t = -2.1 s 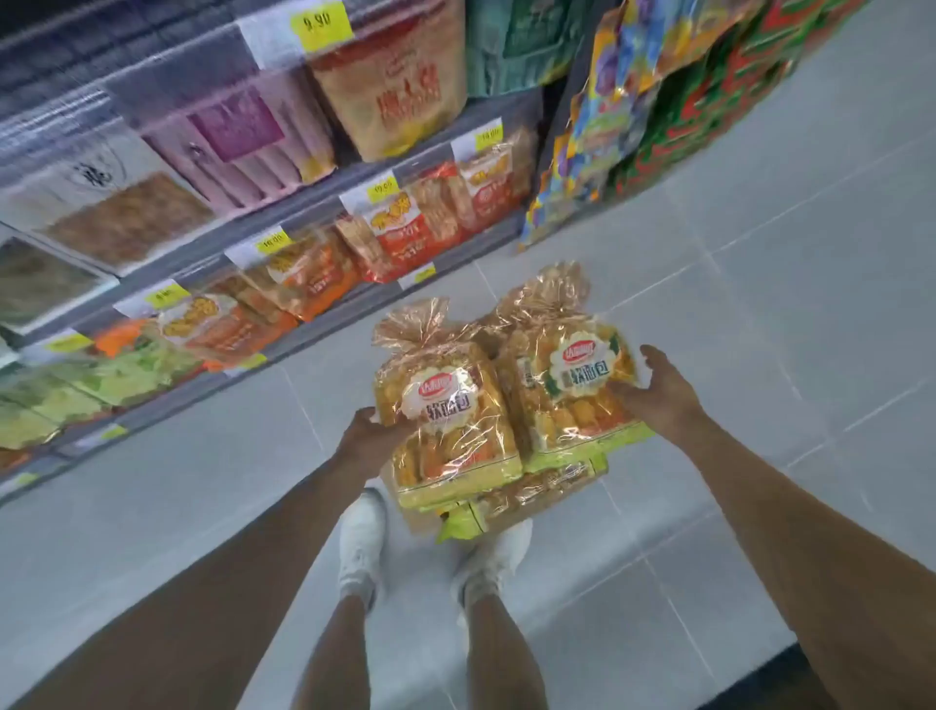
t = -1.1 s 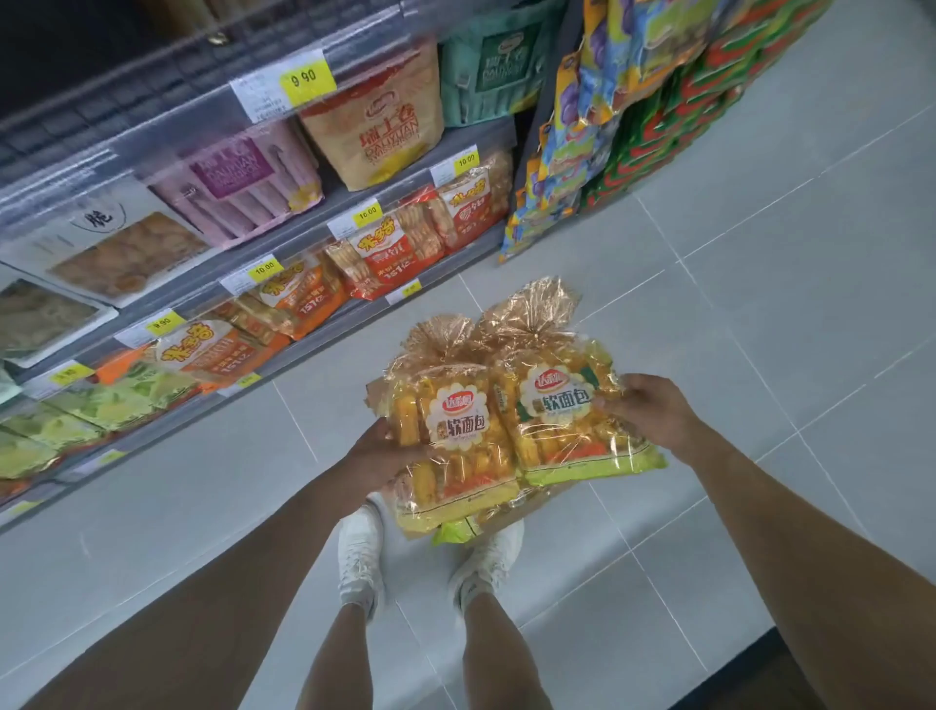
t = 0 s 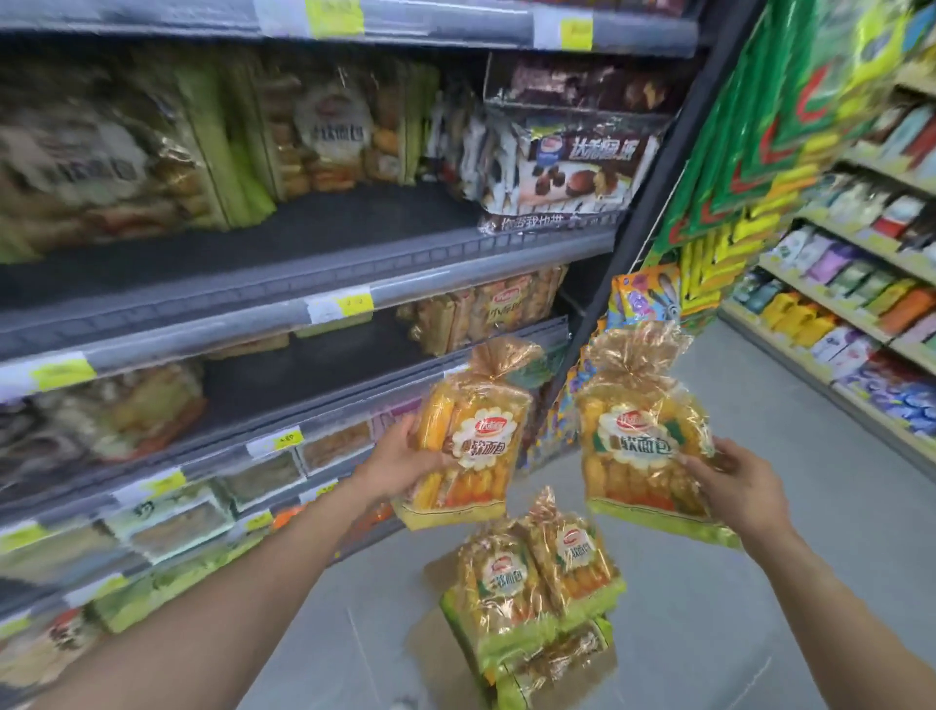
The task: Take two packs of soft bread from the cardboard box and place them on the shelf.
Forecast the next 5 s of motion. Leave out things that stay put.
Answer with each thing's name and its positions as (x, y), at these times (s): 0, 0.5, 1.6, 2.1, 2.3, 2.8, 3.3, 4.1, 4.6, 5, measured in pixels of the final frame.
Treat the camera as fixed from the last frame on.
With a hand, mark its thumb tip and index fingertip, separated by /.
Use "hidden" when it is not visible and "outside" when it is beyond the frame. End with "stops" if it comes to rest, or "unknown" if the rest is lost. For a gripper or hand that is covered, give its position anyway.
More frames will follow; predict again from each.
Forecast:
soft bread bag with yellow trim: (468, 447) (281, 526) (132, 444) (190, 470) (214, 493) (228, 510) (231, 520) (240, 510) (250, 504) (264, 484)
soft bread bag with green trim: (646, 451) (539, 462) (393, 363) (373, 387) (376, 411) (380, 418) (353, 348) (351, 305) (351, 311) (348, 333)
left hand: (455, 463)/(435, 427) (264, 524)/(245, 493) (106, 470)/(86, 429) (174, 484)/(157, 459) (190, 505)/(177, 474) (210, 523)/(195, 498) (212, 563)/(197, 501) (218, 543)/(198, 490) (236, 528)/(220, 483) (242, 496)/(233, 461)
right hand: (676, 452)/(696, 450) (566, 471)/(598, 432) (416, 366)/(445, 333) (386, 401)/(418, 362) (387, 431)/(405, 389) (395, 425)/(393, 412) (376, 341)/(372, 350) (365, 312)/(383, 300) (370, 316)/(400, 298) (340, 379)/(339, 366)

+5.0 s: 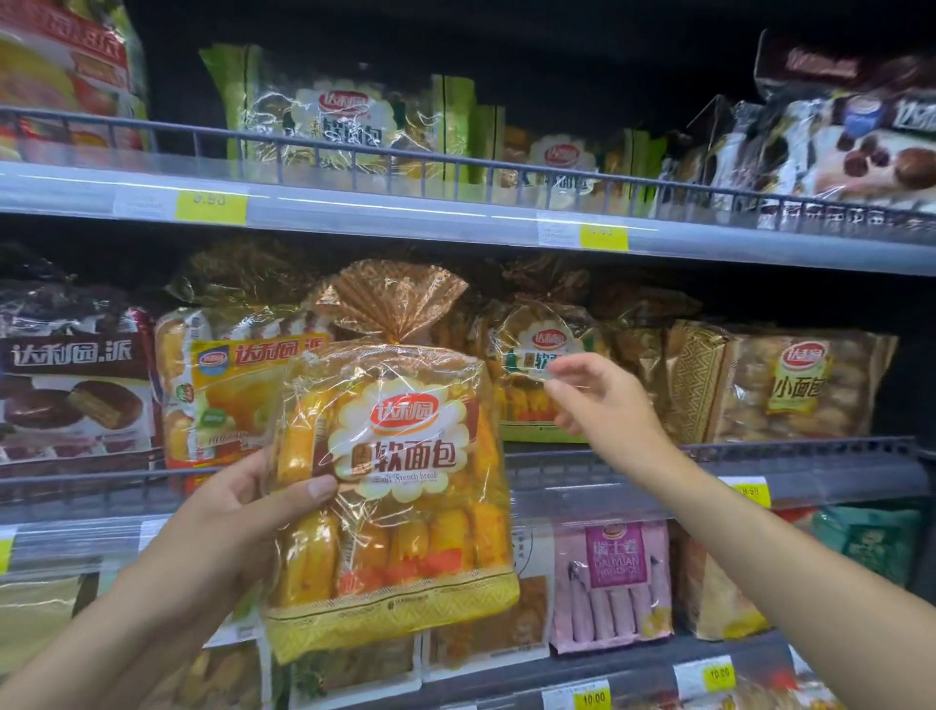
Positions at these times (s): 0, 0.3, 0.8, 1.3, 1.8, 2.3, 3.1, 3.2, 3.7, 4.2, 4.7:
soft bread bag with yellow trim: (392, 483) (418, 415) (424, 348) (426, 366) (421, 363) (452, 381) stops
left hand: (339, 502)/(344, 460) (374, 400)/(359, 400) (384, 342)/(364, 342) (397, 362)/(387, 363) (418, 397)/(405, 342) (583, 458)/(585, 390) outside outside outside outside (894, 668)/(812, 599)
right hand: (548, 381)/(548, 365) (481, 416)/(489, 411) (465, 345)/(493, 341) (454, 378)/(494, 366) (455, 409)/(457, 359) (615, 446)/(601, 406) outside outside outside outside outside

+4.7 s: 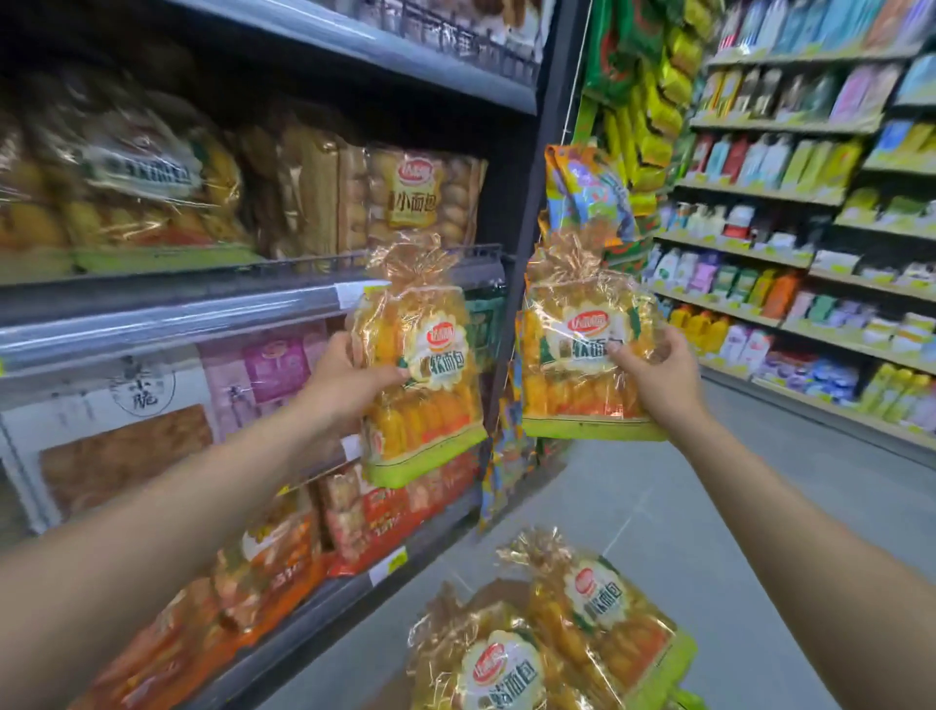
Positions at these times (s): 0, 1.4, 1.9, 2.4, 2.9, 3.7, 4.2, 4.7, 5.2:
soft bread bag with green trim: (418, 373) outside outside outside outside outside outside outside outside
soft bread bag with green trim: (588, 351) (213, 196) (173, 150) (177, 180) (155, 167) (142, 168) stops
left hand: (415, 376)/(381, 351) outside outside outside outside outside outside outside outside
right hand: (605, 339)/(645, 320) (237, 171)/(266, 183) (185, 109)/(266, 143) (190, 158)/(265, 178) (172, 199)/(227, 149) outside/(65, 148) (6, 190)/(52, 184) (4, 229)/outside (82, 243)/(76, 220)

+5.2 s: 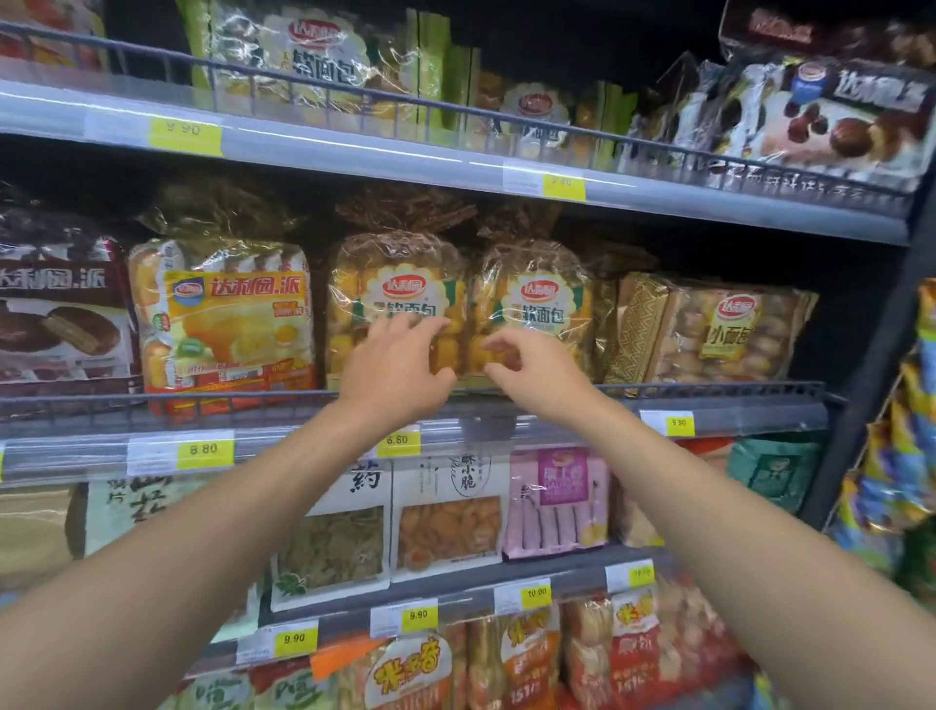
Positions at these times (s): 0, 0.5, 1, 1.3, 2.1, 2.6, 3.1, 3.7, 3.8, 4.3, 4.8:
soft bread bag with green trim: hidden outside outside outside outside outside (783, 601) (646, 405) (619, 380) (473, 374) (388, 386)
soft bread bag with green trim: hidden outside outside outside outside outside outside (848, 419) (817, 400) (662, 365) (576, 348)
left hand: (451, 368)/(447, 318) (693, 629)/(680, 551) outside outside outside outside (762, 587)/(711, 524) (618, 387)/(588, 351) (602, 360)/(555, 333) (441, 354)/(431, 328) (355, 364)/(357, 339)
right hand: (486, 364)/(481, 346) (823, 604)/(821, 557) outside outside outside outside outside (843, 420)/(921, 389) (811, 402)/(876, 370) (666, 367)/(706, 336) (594, 337)/(605, 337)

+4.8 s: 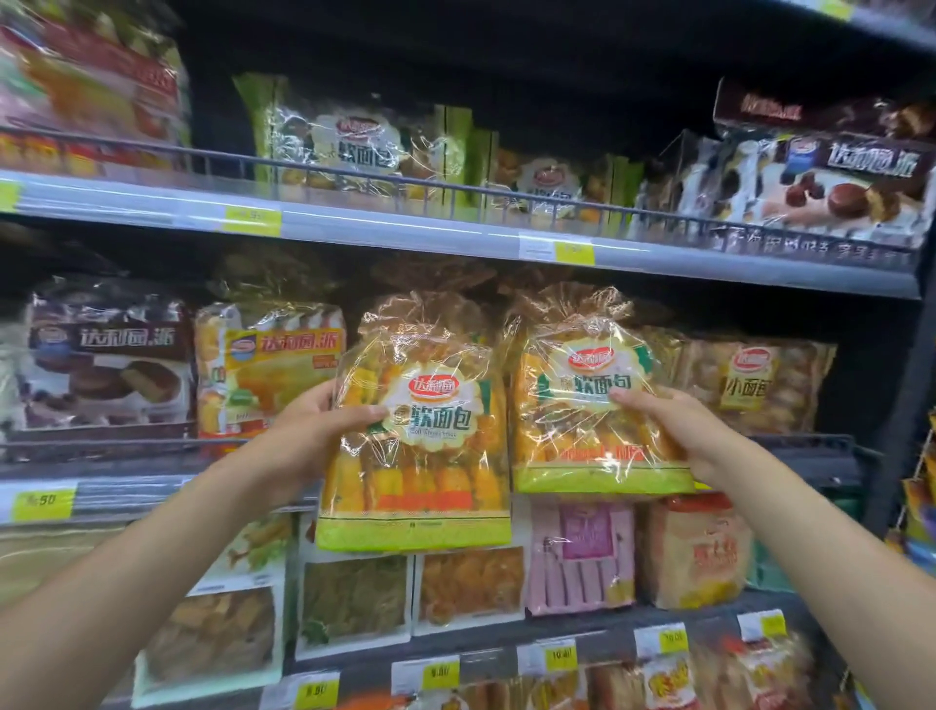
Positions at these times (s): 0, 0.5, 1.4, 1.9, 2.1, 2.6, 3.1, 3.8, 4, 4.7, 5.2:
soft bread bag with green trim: (420, 436) (401, 446) (397, 433) (413, 413) (428, 393) (423, 356) (420, 336) (428, 373) (428, 371) (439, 377) (439, 377)
soft bread bag with green trim: (592, 403) (566, 361) (559, 374) (571, 374) stops
left hand: (389, 415)/(391, 392) (372, 426)/(372, 396) (356, 414)/(361, 394) (373, 402)/(372, 383) (390, 381)/(385, 367) (405, 358)/(373, 336) (387, 376)/(353, 306) (387, 409)/(374, 339) (393, 409)/(370, 330) (464, 439)/(451, 355) (666, 682)/(666, 592)
right hand: (611, 392)/(622, 391) (575, 340)/(602, 351) (567, 388)/(588, 364) (586, 364)/(605, 337) (497, 393)/(507, 364) (468, 367)/(503, 336) (465, 349)/(493, 329) (469, 394)/(488, 318) (469, 396)/(488, 317) (544, 426)/(549, 381) (836, 695)/(831, 655)

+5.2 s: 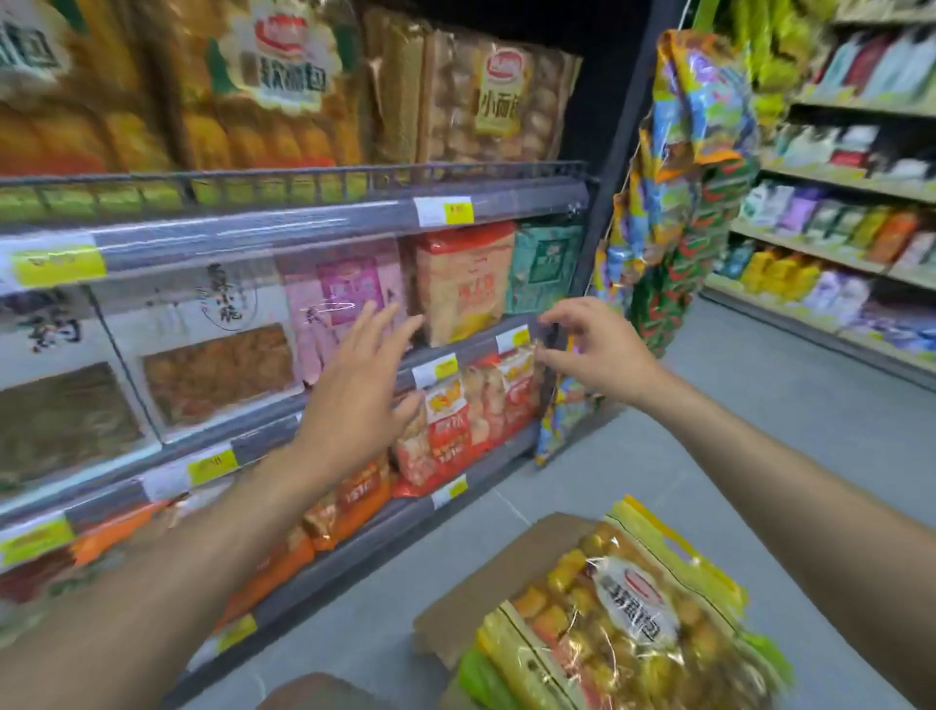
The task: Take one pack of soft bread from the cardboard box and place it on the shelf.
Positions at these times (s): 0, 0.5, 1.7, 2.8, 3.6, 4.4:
large flat yellow soft bread pack: (622, 622) (622, 622) (622, 622) (620, 619) (618, 405) outside
left hand: (419, 392)/(413, 318) (484, 496)/(482, 421) (776, 633)/(637, 432) (580, 642)/(519, 703) (556, 442)/(514, 425) outside
right hand: (543, 357)/(544, 331) (629, 490)/(640, 455) outside/(891, 401) (663, 573)/(666, 546) (713, 377)/(696, 374) outside

